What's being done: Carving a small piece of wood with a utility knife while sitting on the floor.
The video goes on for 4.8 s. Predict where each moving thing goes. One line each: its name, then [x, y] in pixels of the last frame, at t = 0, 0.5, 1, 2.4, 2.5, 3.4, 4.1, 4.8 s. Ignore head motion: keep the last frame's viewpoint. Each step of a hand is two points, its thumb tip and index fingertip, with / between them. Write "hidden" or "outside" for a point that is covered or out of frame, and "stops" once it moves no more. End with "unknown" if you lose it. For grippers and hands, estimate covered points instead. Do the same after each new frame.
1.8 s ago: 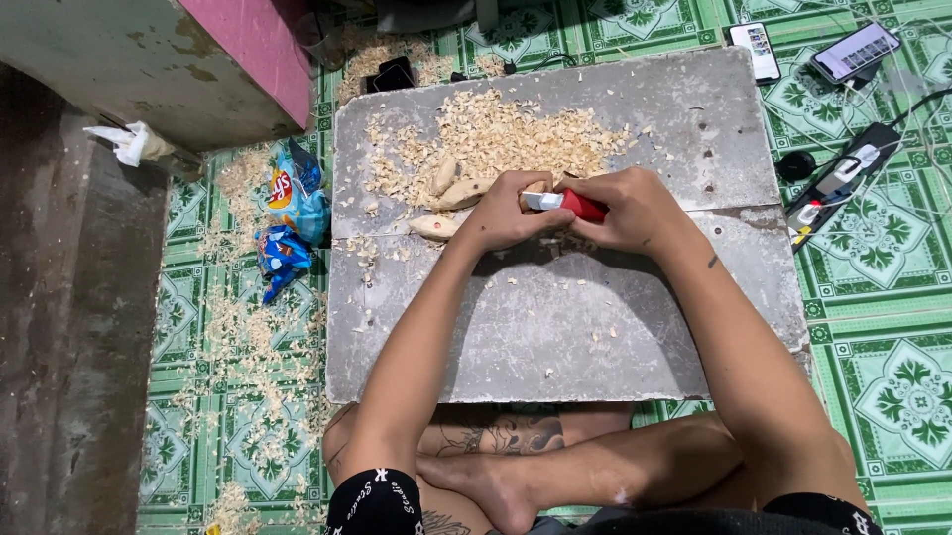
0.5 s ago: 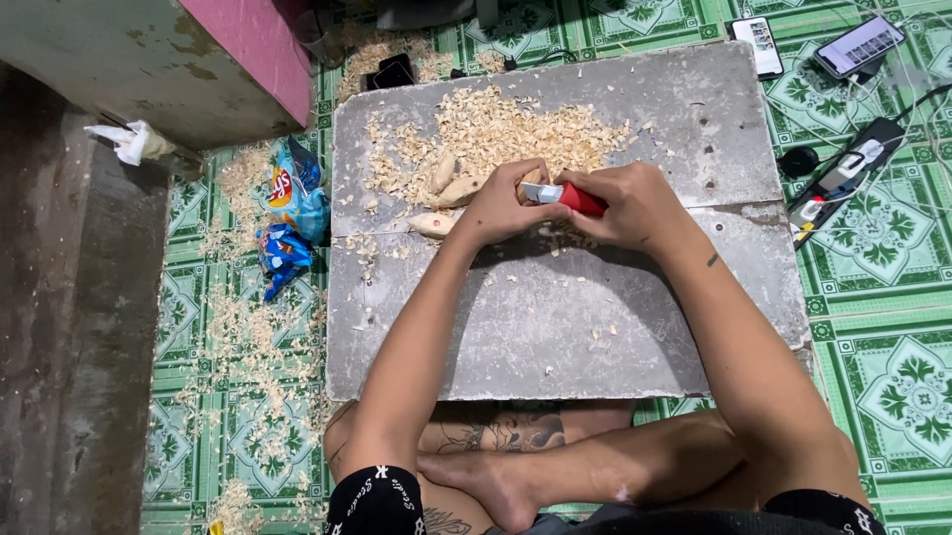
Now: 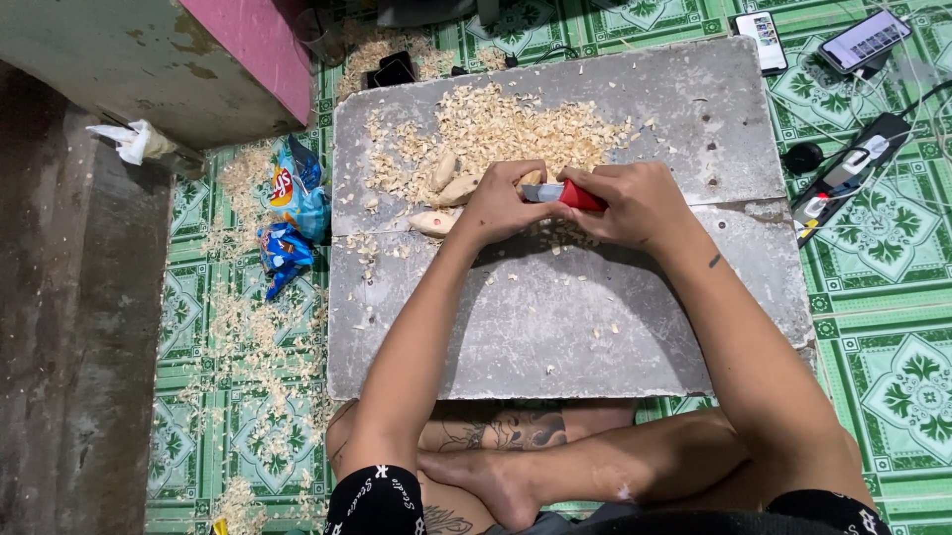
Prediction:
red utility knife: [567, 193] [575, 173] [567, 194] [586, 159] [590, 159] [570, 189] [578, 166] [564, 200]
small pale wood piece: [530, 181] [521, 172] [532, 174] [518, 163] [519, 165] [527, 182] [521, 170] [529, 187]
left hand: [572, 217]/[538, 199] [576, 186]/[531, 188] [573, 211]/[542, 192] [568, 176]/[528, 185] [560, 166]/[531, 182] [569, 196]/[556, 188] [575, 180]/[536, 193] [573, 220]/[540, 213]
right hand: [564, 214]/[562, 178] [567, 189]/[573, 160] [559, 208]/[563, 181] [567, 175]/[578, 150] [569, 172]/[582, 148] [563, 205]/[564, 175] [572, 187]/[573, 158] [557, 216]/[560, 185]

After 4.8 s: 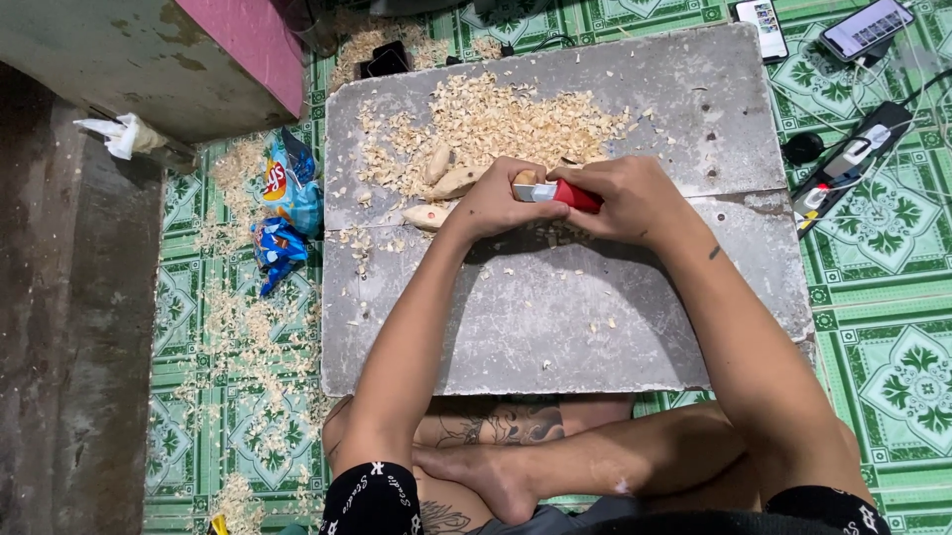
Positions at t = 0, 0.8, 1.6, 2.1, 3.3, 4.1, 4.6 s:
red utility knife: [559, 193] [570, 165] [564, 186] [568, 171] [565, 182] [578, 167] [586, 158]
left hand: [568, 214]/[535, 206] [570, 176]/[525, 188] [569, 195]/[548, 191] [560, 179]/[530, 186] [571, 192]/[539, 193] [547, 169]/[549, 168] [551, 164]/[550, 172]
right hand: [552, 209]/[555, 177] [563, 180]/[569, 149] [560, 200]/[563, 172] [566, 188]/[563, 161] [560, 196]/[559, 166] [564, 181]/[570, 154] [574, 172]/[575, 146]

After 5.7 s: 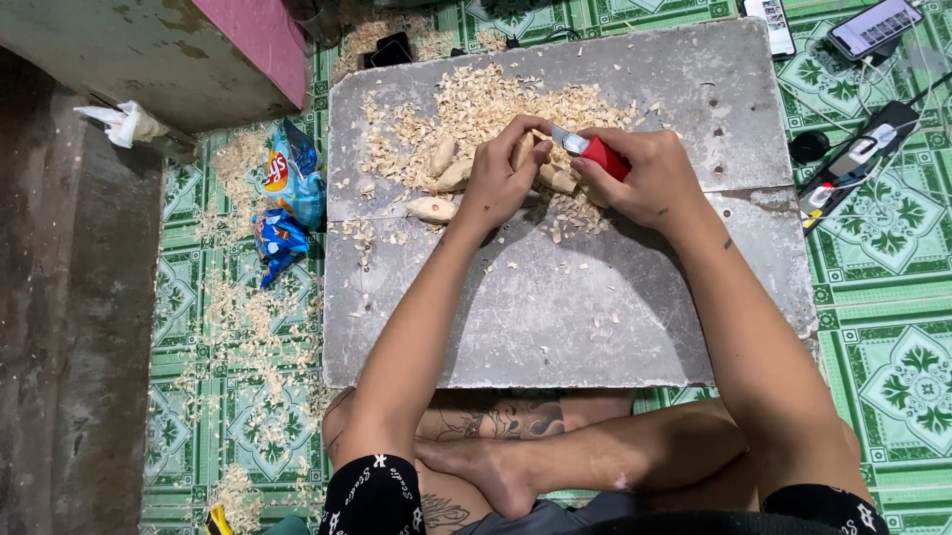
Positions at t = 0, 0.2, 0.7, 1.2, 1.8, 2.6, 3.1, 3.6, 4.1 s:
red utility knife: [592, 149] [590, 151] [575, 174] [588, 158] [575, 180] [583, 163] [574, 183] [571, 178] [575, 173]
small pale wood piece: [524, 150] [525, 151] [530, 172] [530, 166] [531, 177] [528, 165] [529, 176] [520, 173] [521, 166]
left hand: [547, 146]/[551, 137] [554, 153]/[557, 129] [571, 186]/[553, 187] [580, 172]/[539, 191] [577, 198]/[539, 201] [587, 182]/[535, 195] [578, 202]/[536, 201] [571, 197]/[526, 205] [572, 187]/[526, 195]
right hand: [575, 162]/[581, 137] [576, 161]/[579, 137] [568, 189]/[569, 159] [578, 173]/[584, 143] [570, 199]/[566, 165] [579, 178]/[582, 149] [568, 202]/[569, 170] [567, 192]/[563, 161] [566, 188]/[569, 159]

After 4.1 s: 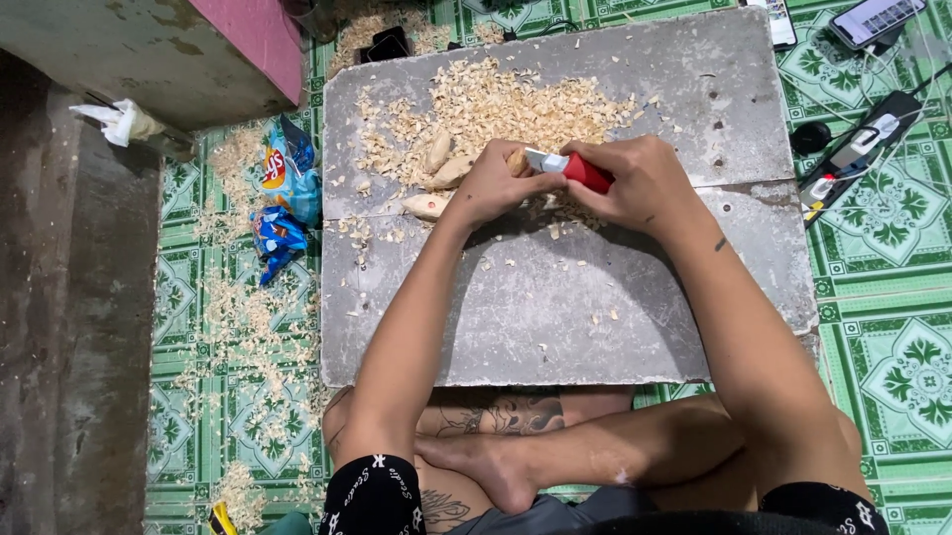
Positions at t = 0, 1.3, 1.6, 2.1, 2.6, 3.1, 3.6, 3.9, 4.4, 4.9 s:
red utility knife: [573, 168] [597, 134] [600, 129] [596, 134] [584, 147] [585, 147] [583, 152] [574, 168] stops
small pale wood piece: [518, 162] [524, 148] [523, 141] [526, 143] [526, 149] [527, 148] [527, 153] [529, 168] [523, 164] [521, 159]
left hand: [570, 183]/[523, 191] [543, 141]/[547, 156] [540, 131]/[549, 141] [549, 139]/[544, 127] [552, 146]/[557, 138] [547, 144]/[554, 136] [559, 153]/[556, 143] [569, 178]/[553, 177] [571, 176]/[538, 177] [571, 171]/[544, 169]
right hand: [564, 183]/[566, 154] [580, 154]/[591, 127] [583, 146]/[594, 124] [580, 149]/[591, 125] [569, 162]/[577, 135] [568, 162]/[576, 135] [566, 165]/[572, 137] [564, 185]/[565, 155] [567, 186]/[568, 154] [565, 180]/[570, 147]

